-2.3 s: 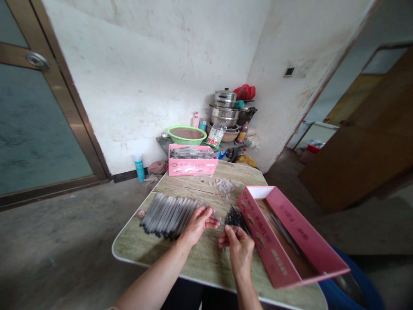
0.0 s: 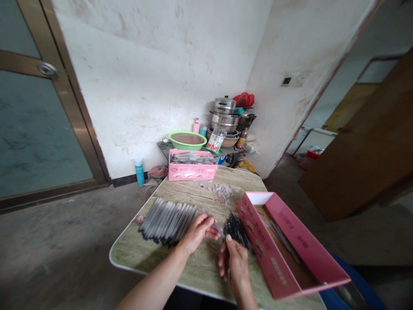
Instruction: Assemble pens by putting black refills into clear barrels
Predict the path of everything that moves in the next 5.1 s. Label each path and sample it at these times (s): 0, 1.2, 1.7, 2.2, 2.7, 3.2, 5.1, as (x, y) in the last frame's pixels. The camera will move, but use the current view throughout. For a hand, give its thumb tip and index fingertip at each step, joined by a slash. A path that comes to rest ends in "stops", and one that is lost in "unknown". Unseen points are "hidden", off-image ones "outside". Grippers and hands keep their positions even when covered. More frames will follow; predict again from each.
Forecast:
clear pen barrel: (216, 226) (244, 232) (232, 240) (229, 239) (228, 239) (228, 238) (191, 233)
right hand: (228, 235)/(220, 250) (249, 252)/(240, 259) (238, 255)/(237, 273) (236, 256)/(236, 274) (236, 255)/(236, 274) (237, 255)/(236, 275) (241, 254)/(239, 271)

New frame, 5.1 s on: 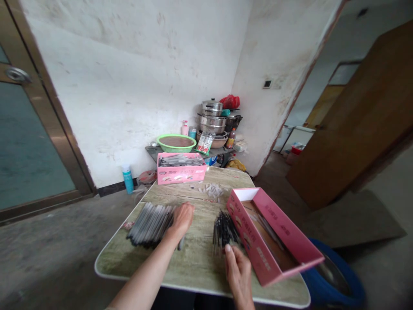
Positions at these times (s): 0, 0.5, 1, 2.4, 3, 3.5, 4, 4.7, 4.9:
clear pen barrel: hidden hidden hidden (204, 220) (199, 216) (196, 213) (211, 226) stops
left hand: (195, 210)/(195, 216) (198, 215)/(203, 213) (209, 222)/(216, 219) (204, 212)/(205, 214) (198, 210)/(201, 208) (196, 208)/(198, 206) (209, 218)/(210, 218) (205, 215)/(206, 216) (206, 215)/(207, 216)
right hand: (228, 247)/(227, 264) (274, 236)/(271, 236) (270, 243)/(268, 241) (226, 242)/(225, 245) (225, 248)/(228, 259) (225, 262)/(229, 274) (222, 246)/(222, 251) (241, 249)/(236, 247) (236, 252)/(231, 248)

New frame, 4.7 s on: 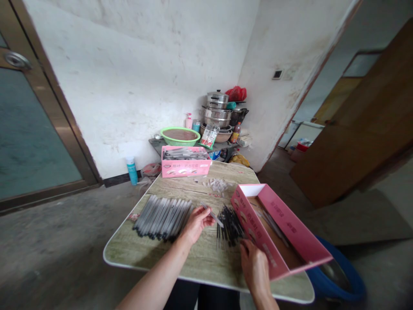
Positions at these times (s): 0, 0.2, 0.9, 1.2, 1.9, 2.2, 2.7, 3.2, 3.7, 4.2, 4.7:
right hand: (245, 244)/(240, 242) (240, 247)/(235, 242) (229, 233)/(226, 234) (228, 232)/(225, 233) (226, 230)/(226, 231) (226, 228)/(227, 229) (227, 226)/(226, 231) (228, 226)/(226, 236) (227, 227)/(225, 233) (229, 226)/(226, 240) (229, 227)/(225, 239)

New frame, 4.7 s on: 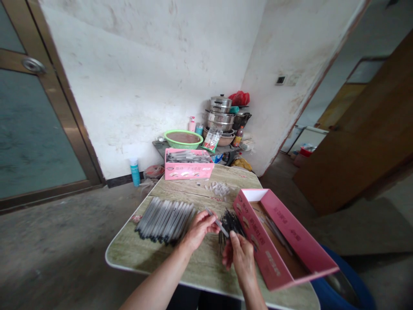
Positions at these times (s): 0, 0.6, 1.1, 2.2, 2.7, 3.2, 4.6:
clear pen barrel: (221, 226) (237, 226) (236, 225) (223, 227) (224, 226) (225, 227) (194, 227)
left hand: (215, 217)/(216, 218) (224, 209)/(229, 205) (229, 205)/(225, 207) (214, 206)/(214, 204) (216, 208)/(216, 208) (219, 209)/(217, 210) (180, 210)/(180, 206)
right hand: (231, 232)/(227, 245) (242, 244)/(237, 254) (241, 243)/(237, 256) (231, 246)/(228, 253) (231, 245)/(229, 249) (232, 245)/(229, 249) (236, 244)/(232, 251)

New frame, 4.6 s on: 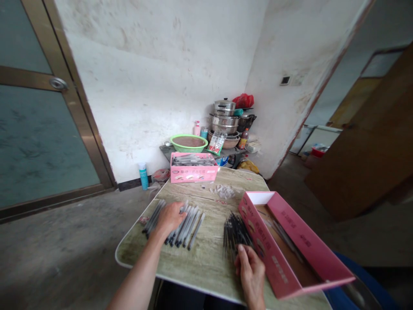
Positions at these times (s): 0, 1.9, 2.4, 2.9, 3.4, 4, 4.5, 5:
clear pen barrel: hidden hidden hidden hidden (280, 217) (221, 228) (219, 226) (218, 225)
left hand: (185, 212)/(184, 208) (224, 232)/(227, 237) (224, 233)/(226, 238) (224, 233)/(226, 238) (223, 227)/(225, 233) (222, 222)/(221, 225) (219, 217)/(219, 221) (215, 215)/(216, 218)
right hand: (240, 247)/(236, 255) (281, 226)/(290, 237) (279, 247)/(281, 248) (275, 254)/(278, 255) (284, 226)/(286, 236) (236, 244)/(234, 243) (235, 260)/(233, 263) (238, 259)/(235, 262)

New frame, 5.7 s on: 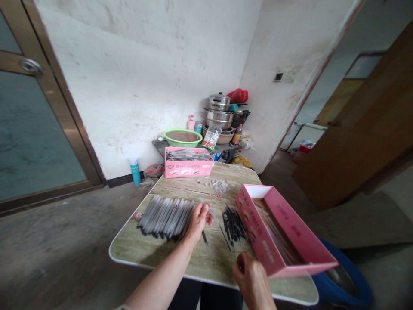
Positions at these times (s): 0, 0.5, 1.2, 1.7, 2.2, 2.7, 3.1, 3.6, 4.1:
left hand: (208, 205)/(210, 206) (217, 214)/(217, 212) (213, 209)/(212, 208) (213, 210)/(212, 208) (215, 211)/(213, 210) stops
right hand: (239, 262)/(236, 268) (229, 238)/(227, 243) (238, 245)/(231, 240) (231, 233)/(233, 235) (229, 230)/(232, 228) (228, 229)/(229, 228) stops

